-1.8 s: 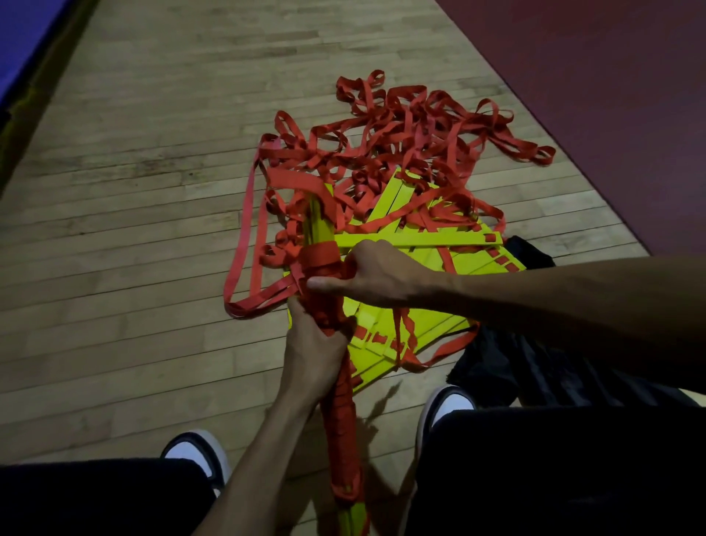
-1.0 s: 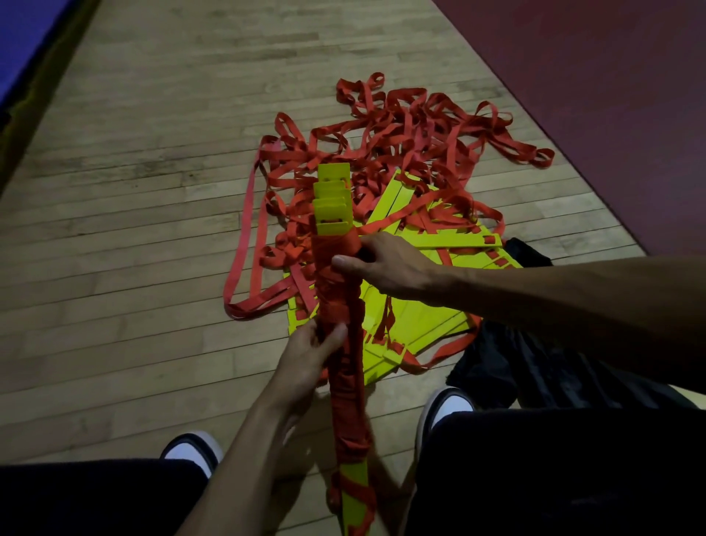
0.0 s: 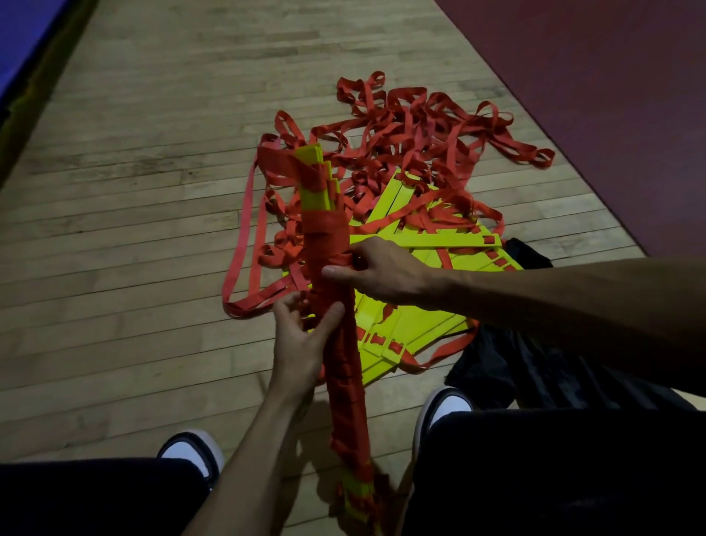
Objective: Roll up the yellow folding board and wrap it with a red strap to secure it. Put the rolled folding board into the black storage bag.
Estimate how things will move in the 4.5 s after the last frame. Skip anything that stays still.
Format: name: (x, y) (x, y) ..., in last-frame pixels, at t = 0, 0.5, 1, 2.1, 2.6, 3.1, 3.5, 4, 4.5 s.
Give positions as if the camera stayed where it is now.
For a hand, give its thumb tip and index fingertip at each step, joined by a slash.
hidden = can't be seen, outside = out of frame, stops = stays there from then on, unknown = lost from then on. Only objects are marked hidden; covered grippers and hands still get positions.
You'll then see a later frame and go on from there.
yellow slat bundle wrapped in red strap: (338, 332) (328, 353) (338, 349) hidden (381, 276) (438, 286) (444, 318) (339, 323) (400, 274)
black storage bag: (489, 370) (489, 370) (489, 370) (489, 370) (489, 370) (489, 370) (489, 370) (520, 376) (487, 304)
left hand: (343, 309)/(317, 298) (336, 326)/(317, 310) (346, 325)/(332, 294) unknown
right hand: (318, 267)/(334, 278) (326, 298)/(352, 303) (319, 299)/(345, 305) unknown

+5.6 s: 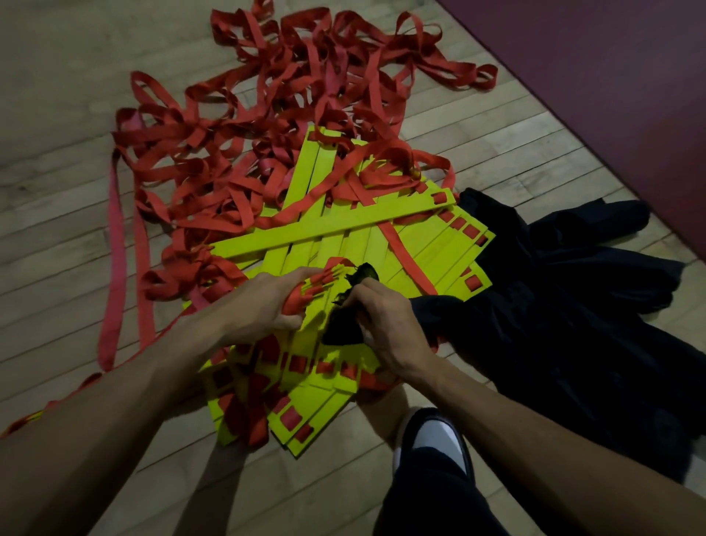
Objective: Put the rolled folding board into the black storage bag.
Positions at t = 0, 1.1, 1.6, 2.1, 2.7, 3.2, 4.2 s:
yellow slat bundle wrapped in red strap: (296, 298) (29, 403) (55, 367) (88, 341) (158, 352) (194, 332) (202, 337)
black storage bag: (463, 329) (352, 321) (366, 321) (354, 329) (389, 324) (384, 323) (375, 331)
left hand: (305, 318)/(325, 268) (214, 325)/(227, 278) (208, 342)/(232, 303) (250, 336)/(274, 310) (267, 368)/(267, 297) (265, 336)/(280, 298) (294, 351)/(288, 312)
right hand: (359, 310)/(348, 305) (277, 317)/(279, 306) (287, 322)/(284, 315) (262, 332)/(261, 324) (313, 328)/(301, 322) (300, 325)/(293, 300) (338, 299)/(355, 297)

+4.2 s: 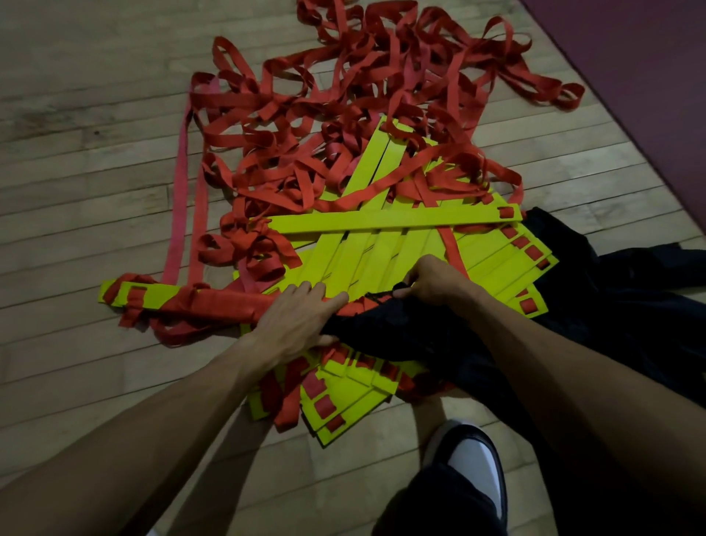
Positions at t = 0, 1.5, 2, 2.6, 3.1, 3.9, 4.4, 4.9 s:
yellow slat bundle wrapped in red strap: (252, 308) (334, 289) (337, 280) (324, 319) (351, 307) (334, 298) (367, 287) (352, 278)
black storage bag: (441, 337) (469, 261) (435, 197) (381, 174) (366, 177) (347, 179) (375, 175) (368, 168)
left hand: (337, 340)/(339, 300) (335, 294)/(326, 288) (340, 269)/(327, 298) (330, 238)/(335, 249) (334, 277)/(331, 271) (291, 244)/(295, 260) (347, 286)/(355, 286) (333, 254)/(339, 247)
right hand: (391, 296)/(408, 298) (392, 246)/(403, 250) (399, 260)/(398, 249) (340, 303)/(347, 300) (357, 268)/(359, 277) (353, 269)/(354, 276) (385, 246)/(388, 232) (362, 271)/(365, 279)

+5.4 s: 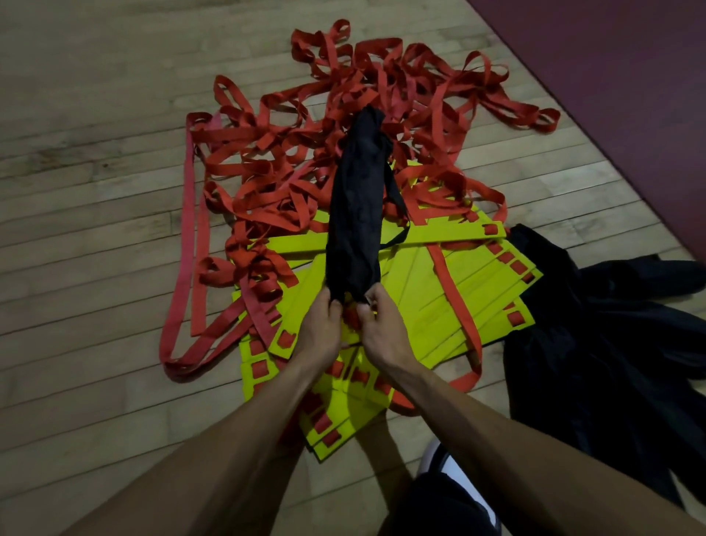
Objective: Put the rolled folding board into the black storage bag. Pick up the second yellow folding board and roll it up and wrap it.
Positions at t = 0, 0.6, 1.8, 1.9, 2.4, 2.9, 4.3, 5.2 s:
yellow slat bundle wrapped in red strap: (351, 316) hidden hidden hidden (134, 388) (34, 491) (89, 451) (89, 451)
black storage bag: (357, 208) (354, 222) (354, 217) (340, 206) (38, 236) outside outside outside
left hand: (335, 298)/(341, 288) (341, 334)/(351, 330) (350, 252)/(345, 258) (337, 248)/(333, 252) (142, 274)/(126, 284) (33, 396)/outside (343, 308)/(316, 278) (351, 269)/(346, 231)
right hand: (363, 302)/(364, 309) (353, 327)/(357, 328) (357, 311)/(354, 283) (347, 306)/(344, 277) (161, 325)/(146, 319) (59, 432)/(28, 409) (371, 332)/(376, 301) (362, 287)/(367, 262)

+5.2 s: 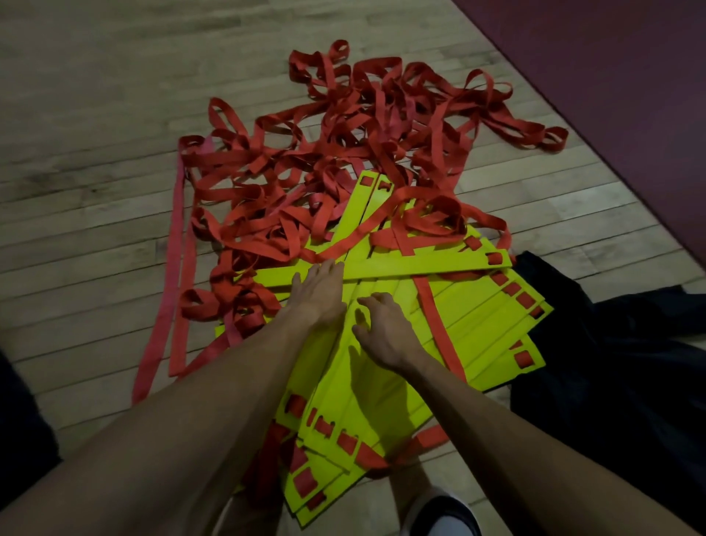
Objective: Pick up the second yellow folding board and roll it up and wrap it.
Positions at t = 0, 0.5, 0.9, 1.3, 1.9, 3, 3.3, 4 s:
yellow folding board with loose red strap: (381, 267) (372, 307) (292, 302) (316, 286) (369, 308) (311, 289) (303, 291) (235, 244)
left hand: (343, 303)/(338, 260) (352, 329)/(344, 289) (263, 324)/(254, 310) (173, 305)/(180, 296) (242, 299)/(244, 286) (244, 264)/(243, 284) (301, 282)/(296, 305) (295, 263)/(292, 295)
right hand: (353, 325)/(360, 295) (388, 324)/(381, 286) (353, 291)/(336, 283) (366, 279)/(363, 287) (331, 300)/(325, 297) (342, 319)/(354, 293) (325, 315)/(331, 284) (333, 312)/(347, 289)

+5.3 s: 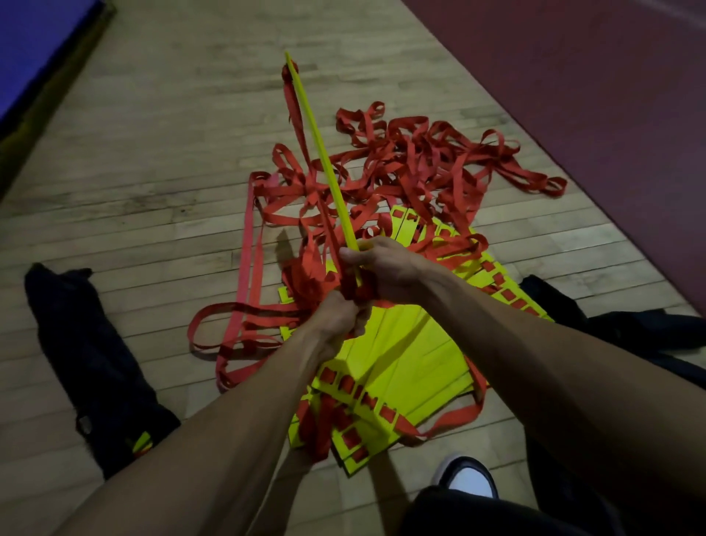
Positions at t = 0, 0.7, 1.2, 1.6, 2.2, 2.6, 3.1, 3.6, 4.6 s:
yellow folding board with loose red strap: (336, 193) (290, 203) (334, 267) (326, 256) (338, 283) (308, 278) (301, 270) (289, 218) (244, 224)
left hand: (369, 305)/(363, 307) (275, 284)/(280, 292) (301, 292)/(298, 317) (261, 326)/(294, 339) (336, 297)/(335, 328) (326, 282)/(332, 311) (323, 274)/(325, 315) (323, 279)/(316, 308) (312, 253)/(311, 282)
right hand: (335, 255)/(347, 262) (326, 261)/(339, 270) (359, 307)/(356, 290) (374, 256)/(375, 285) (369, 333)/(376, 310) (349, 297)/(363, 324) (327, 310)/(323, 290) (325, 335)/(323, 316) (321, 318)/(326, 316)

